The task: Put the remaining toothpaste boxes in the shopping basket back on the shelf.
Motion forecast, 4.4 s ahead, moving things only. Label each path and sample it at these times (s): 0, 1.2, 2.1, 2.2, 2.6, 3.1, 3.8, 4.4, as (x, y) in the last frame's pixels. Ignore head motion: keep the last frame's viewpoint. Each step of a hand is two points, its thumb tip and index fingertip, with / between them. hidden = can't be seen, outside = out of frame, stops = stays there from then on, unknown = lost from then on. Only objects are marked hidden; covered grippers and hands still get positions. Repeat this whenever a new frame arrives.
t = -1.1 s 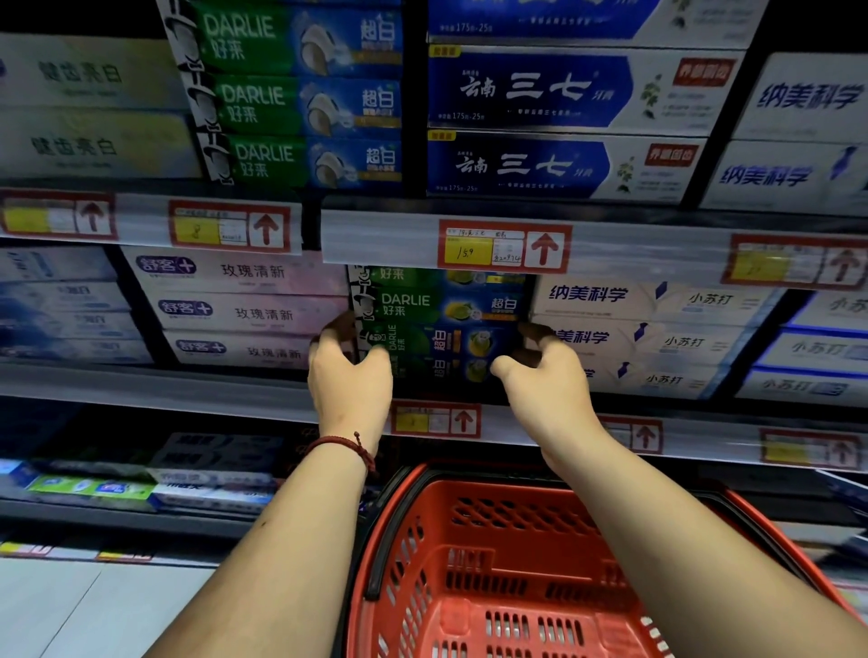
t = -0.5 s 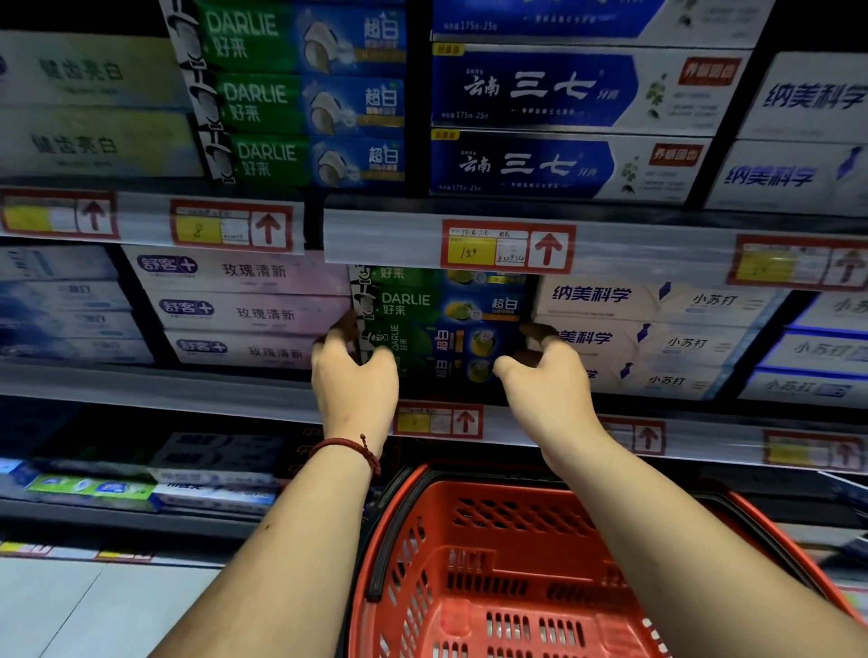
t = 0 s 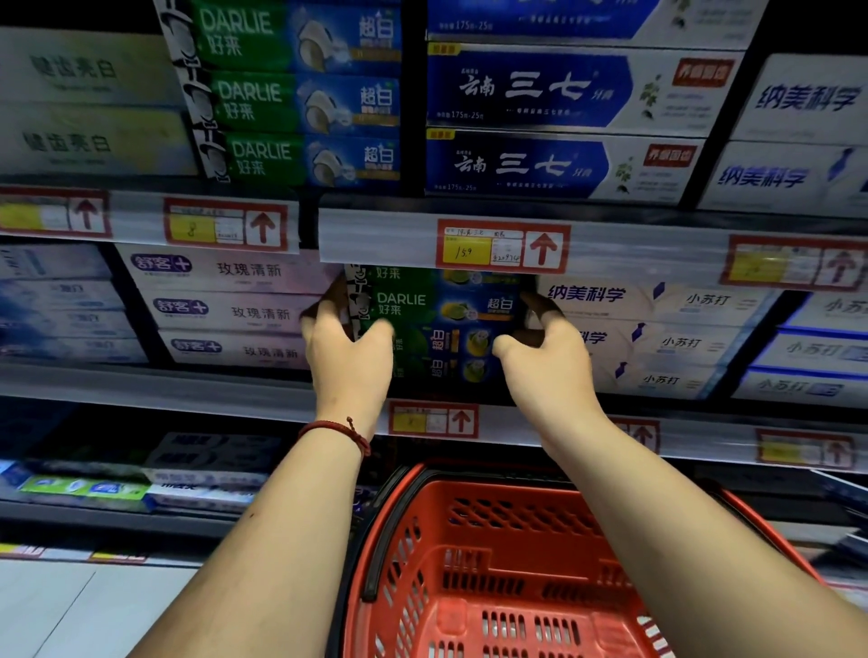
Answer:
left hand: (381, 319)/(345, 274) (213, 352)/(184, 345) (195, 335)/(163, 318) (192, 336)/(158, 317) (185, 342)/(159, 315) (183, 331)/(142, 296) (182, 319)/(144, 285) (177, 306)/(148, 279)
right hand: (496, 334)/(516, 297) (326, 378)/(334, 351) (315, 367)/(338, 322) (315, 368)/(339, 324) (316, 369)/(332, 335) (321, 363)/(346, 304) (297, 354)/(294, 320) (302, 354)/(302, 322)

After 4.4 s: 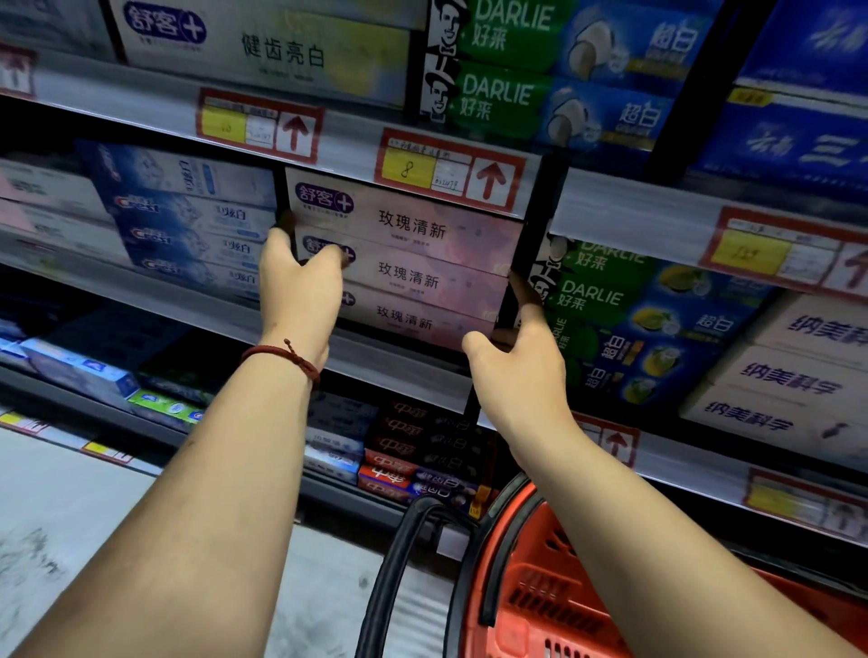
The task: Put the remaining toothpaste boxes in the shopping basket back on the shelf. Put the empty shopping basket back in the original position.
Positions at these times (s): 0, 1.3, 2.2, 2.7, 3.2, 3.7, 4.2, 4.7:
red shopping basket with black handles: (617, 631) (617, 631) (590, 657) outside outside outside hidden hidden
left hand: (339, 253)/(312, 218) (588, 473)/(561, 377) (528, 610)/(416, 547) outside/(507, 584) outside outside unknown
right hand: (474, 334)/(495, 299) (714, 457)/(743, 358) outside outside unknown

